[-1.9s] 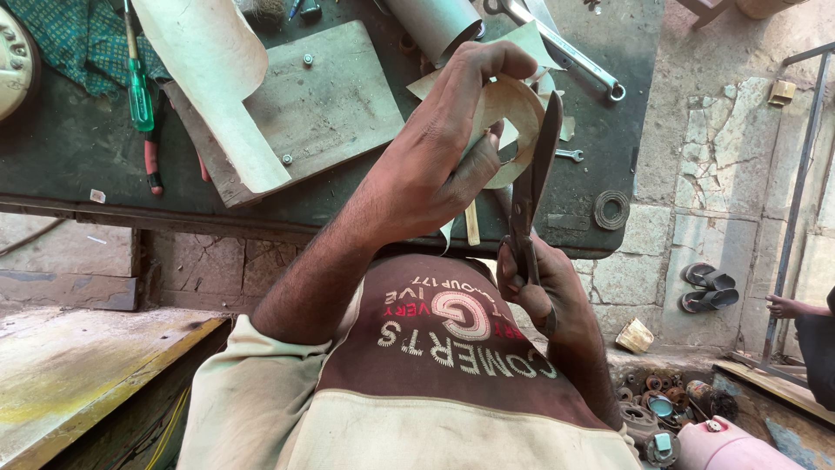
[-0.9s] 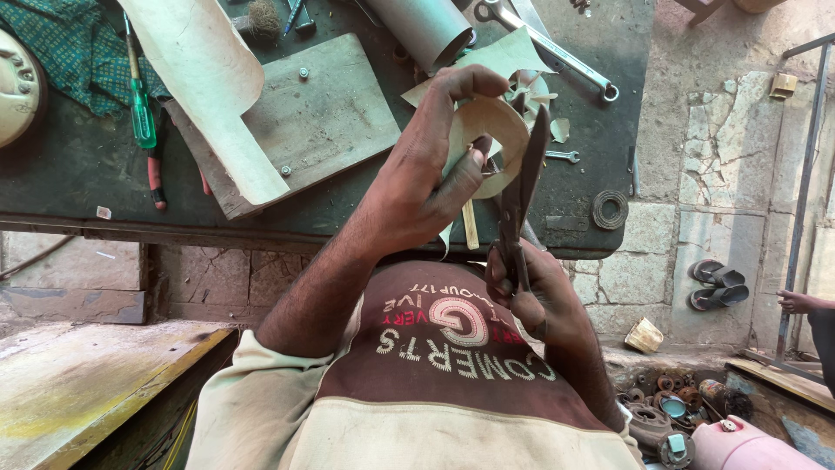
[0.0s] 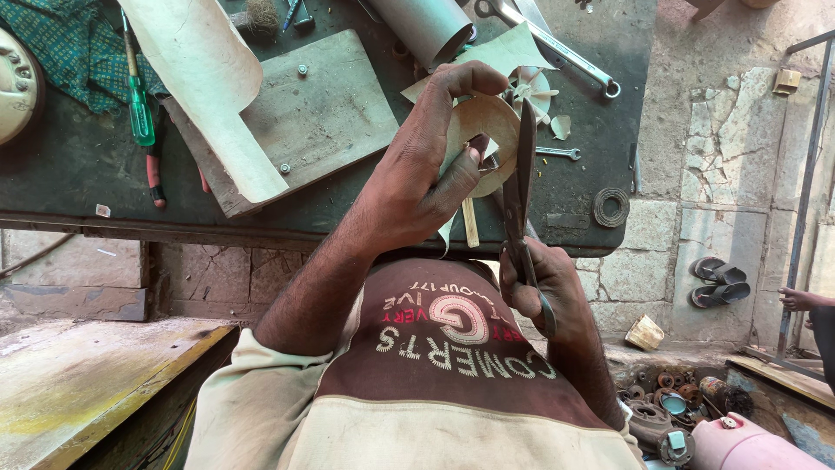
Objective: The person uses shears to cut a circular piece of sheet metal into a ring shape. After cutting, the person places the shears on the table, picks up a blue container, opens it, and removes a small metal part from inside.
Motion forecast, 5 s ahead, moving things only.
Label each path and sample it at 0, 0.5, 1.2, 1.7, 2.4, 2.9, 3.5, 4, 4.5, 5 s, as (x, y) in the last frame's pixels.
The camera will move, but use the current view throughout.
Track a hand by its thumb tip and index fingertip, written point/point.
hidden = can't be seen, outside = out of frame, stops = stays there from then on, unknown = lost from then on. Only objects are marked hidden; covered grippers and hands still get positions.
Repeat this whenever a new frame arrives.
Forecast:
large metal shears: (518, 219) (516, 221) (526, 249) (518, 247) (603, 185) (664, 181) (562, 174) (583, 193) (637, 191) (625, 189)
thin tan ring: (480, 146) (486, 144) (483, 161) (470, 134) (504, 171) (483, 229) (483, 238) (488, 215) (542, 161) (508, 125)
tan disc with centre hole: hidden hidden (481, 200) (462, 189) (523, 224) (558, 257) (505, 265) (504, 236) (514, 229) (511, 246)
left hand: (471, 159)/(490, 84) (482, 153)/(485, 82) (452, 107)/(484, 119) (403, 84)/(428, 70) (454, 135)/(478, 103) (412, 144)/(435, 110) (469, 209)/(496, 208) (468, 194)/(491, 168) (489, 194)/(503, 158) (456, 158)/(459, 128)
right hand: (525, 299)/(513, 283) (505, 297)/(501, 275) (531, 327)/(500, 277) (546, 353)/(501, 266) (527, 247)/(540, 217) (556, 229)/(575, 213) (500, 241)/(516, 220) (511, 236)/(533, 214) (540, 236)/(561, 217) (538, 243)/(559, 227)

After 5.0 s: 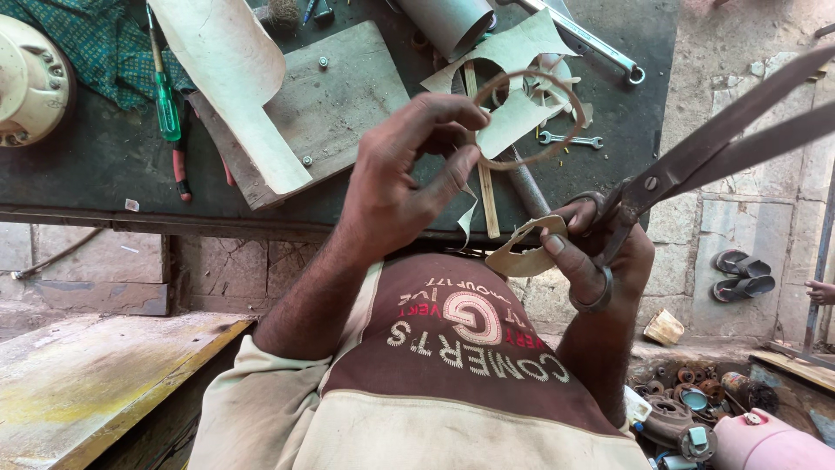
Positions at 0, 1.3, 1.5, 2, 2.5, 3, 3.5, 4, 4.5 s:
large metal shears: (650, 185) (561, 193) (541, 195) (546, 189) (541, 188) (524, 200) stops
thin tan ring: (527, 117) (498, 102) (506, 105) (508, 118) (502, 131) (491, 126) (491, 133) stops
tan disc with centre hole: (527, 247) (479, 214) stops
left hand: (473, 151)/(476, 120) (468, 160)/(447, 117) (479, 165)/(459, 133) (485, 172)/(466, 137) (499, 173)/(486, 143) (525, 141)/(515, 99) (523, 152)/(506, 102) (522, 145)/(506, 99) (514, 148)/(498, 106)
right hand: (554, 240)/(577, 224) (541, 269)/(521, 238) (526, 272)/(516, 246) (530, 271)/(526, 248) (525, 266)/(523, 248) (510, 287)/(512, 259) (509, 274)/(511, 256) (506, 278)/(516, 258) (502, 280)/(510, 259)

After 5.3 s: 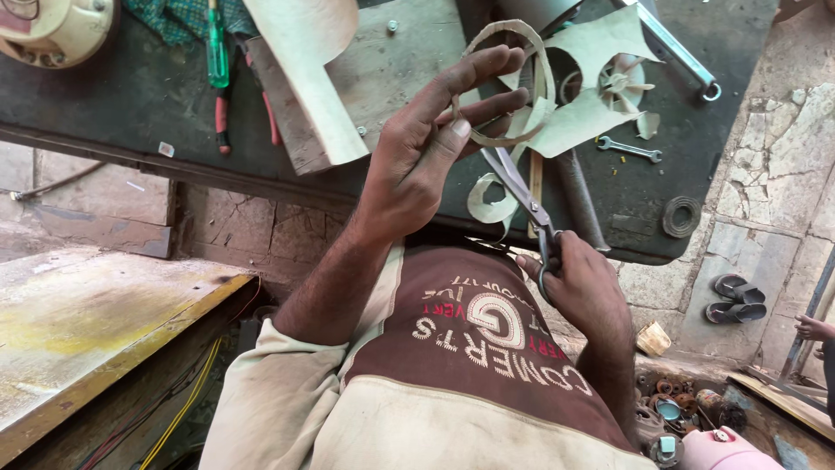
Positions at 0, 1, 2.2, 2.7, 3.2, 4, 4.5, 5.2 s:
large metal shears: (535, 211) (517, 177) (576, 27) (539, 55) (438, 128) (446, 124) (451, 130) (462, 152)
thin tan ring: (502, 84) (410, 57) (411, 48) (399, 66) outside (386, 0) (386, 19) (395, 10)
left hand: (460, 121)/(489, 70) (382, 110)/(375, 46) (418, 90)/(417, 60) (434, 98)/(436, 85) (396, 33)/(408, 11) (426, 47)/(429, 34) (427, 54)/(430, 45) (434, 57)/(440, 38)
right hand: (519, 262)/(555, 259) (494, 229)/(495, 224) (461, 98)/(489, 93) (450, 114)/(479, 111) (423, 206)/(427, 187) (413, 201)/(447, 190) (420, 199)/(452, 202) (445, 230)/(451, 208)

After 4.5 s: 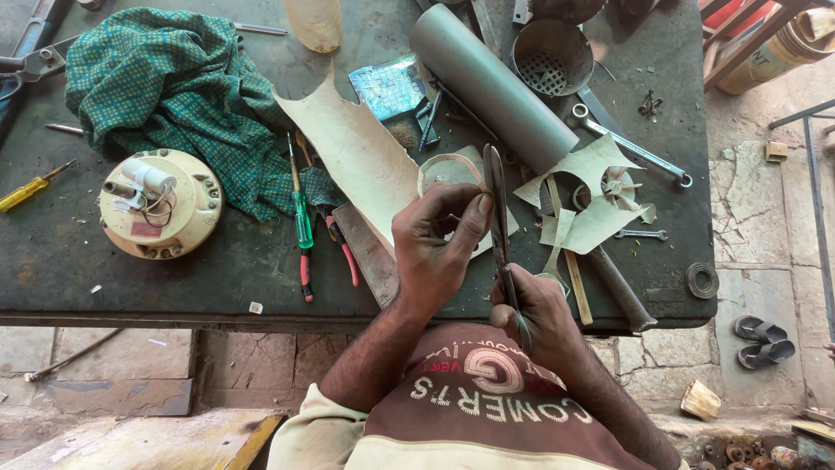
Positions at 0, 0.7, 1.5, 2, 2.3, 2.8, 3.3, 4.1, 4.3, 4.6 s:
large metal shears: (501, 248) (518, 265) (521, 287) (520, 298) (505, 294) (470, 273) (499, 276) stops
thin tan ring: (451, 185) (462, 182) (415, 190) (398, 191) (405, 193) (420, 204) (495, 239) (518, 254) stops
left hand: (485, 204)/(484, 197) (496, 208)/(496, 195) (448, 210)/(447, 200) (432, 212)/(430, 203) (438, 214)/(434, 206) (452, 228)/(447, 217) (504, 258)/(499, 236) (476, 247)/(475, 204) (479, 250)/(488, 222) (486, 255)/(491, 231)
right hand: (486, 306)/(505, 302) (520, 330)/(506, 308) (531, 343)/(562, 326) (546, 340)/(553, 313) (533, 330)/(528, 301) (496, 280)/(490, 260) (513, 265)/(513, 241) (559, 241)/(563, 239) stops

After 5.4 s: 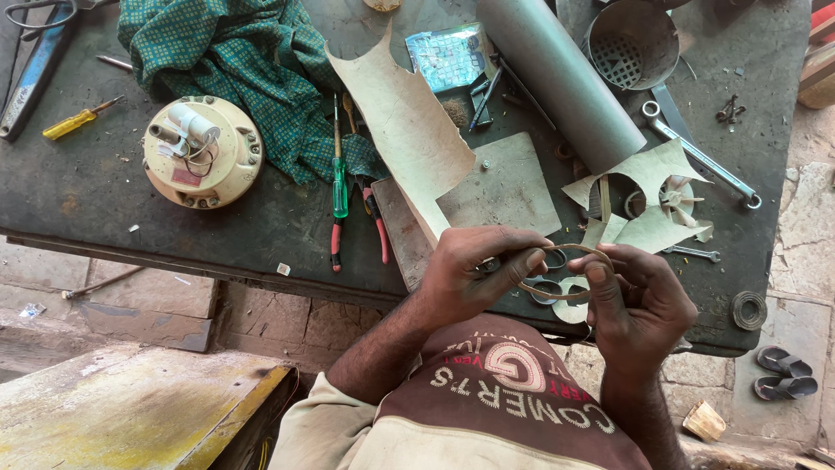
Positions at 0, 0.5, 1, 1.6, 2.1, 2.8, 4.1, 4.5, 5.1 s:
thin tan ring: (565, 270) (561, 272) (585, 293) (785, 403) outside (766, 369) (654, 273) (645, 284) (619, 341)
left hand: (537, 258)/(546, 242) (542, 266)/(540, 251) (565, 287)/(571, 264) (802, 399)/(789, 383) outside (752, 358)/(742, 349) (632, 269)/(631, 268) (621, 288)/(618, 284) (612, 340)/(610, 329)
right hand: (598, 262)/(605, 250) (597, 266)/(595, 262) (615, 294)/(610, 288) (816, 398)/(803, 392) outside outside/(822, 363) (819, 96)/outside unknown

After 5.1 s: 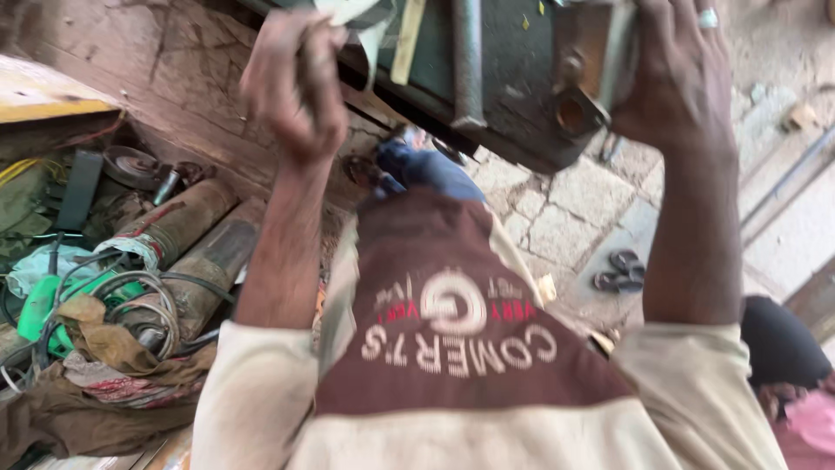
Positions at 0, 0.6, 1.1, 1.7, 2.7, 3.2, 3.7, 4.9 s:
thin tan ring: (326, 52) (331, 300) (353, 310) (436, 168) outside outside outside hidden
cast metal pump housing: (590, 68) (705, 215) (710, 202) (506, 29) outside stops
left hand: (307, 40)/(316, 24) (310, 307)/(311, 309) (338, 313)/(340, 311) (405, 157)/(418, 149) outside outside outside (585, 186)/outside
right hand: (611, 83)/outside (680, 221)/(713, 207) (662, 207)/(724, 164) (541, 86)/outside unknown

